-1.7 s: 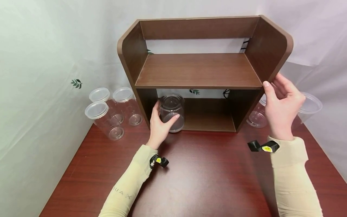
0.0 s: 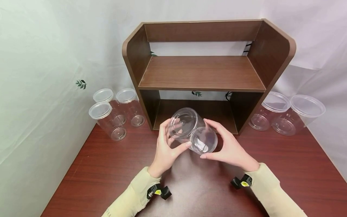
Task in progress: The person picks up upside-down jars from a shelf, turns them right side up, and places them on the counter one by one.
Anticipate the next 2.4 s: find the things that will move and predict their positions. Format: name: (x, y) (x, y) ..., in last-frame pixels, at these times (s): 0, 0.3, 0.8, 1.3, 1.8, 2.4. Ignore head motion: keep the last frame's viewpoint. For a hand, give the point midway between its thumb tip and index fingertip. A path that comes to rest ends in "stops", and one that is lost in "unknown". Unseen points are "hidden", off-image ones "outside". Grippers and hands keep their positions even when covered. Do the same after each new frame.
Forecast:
large clear plastic jar with lid: (193, 130) (194, 130) (202, 132) (221, 128) (252, 133) (269, 135)
left hand: (180, 132) (180, 132) (175, 127) (154, 114) (134, 99) (134, 80)
right hand: (202, 140) (201, 140) (212, 135) (238, 127) (260, 127) (276, 127)

